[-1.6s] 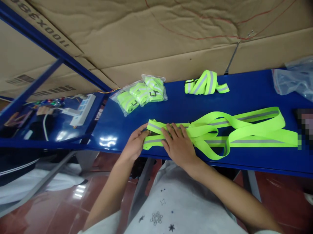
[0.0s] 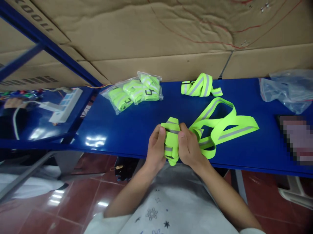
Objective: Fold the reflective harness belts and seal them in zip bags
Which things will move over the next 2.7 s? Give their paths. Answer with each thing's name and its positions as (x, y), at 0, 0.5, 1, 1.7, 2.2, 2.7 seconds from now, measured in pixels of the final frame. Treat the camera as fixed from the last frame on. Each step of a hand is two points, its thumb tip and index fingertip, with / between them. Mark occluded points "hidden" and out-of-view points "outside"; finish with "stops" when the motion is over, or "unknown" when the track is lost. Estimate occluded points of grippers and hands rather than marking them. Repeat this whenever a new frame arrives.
neon yellow reflective harness belt: (196, 133) (174, 138) (169, 136) (174, 141) (164, 136) (165, 134)
left hand: (163, 127)/(169, 131) (165, 129)/(171, 124) (164, 134)/(169, 128) (163, 123)/(173, 130) (158, 121)/(158, 130) (157, 120)/(155, 132)
right hand: (178, 132)/(175, 137) (177, 133)/(176, 134) (175, 131)/(176, 129) (183, 131)/(179, 132) (163, 151)/(170, 127) (174, 149)/(173, 134)

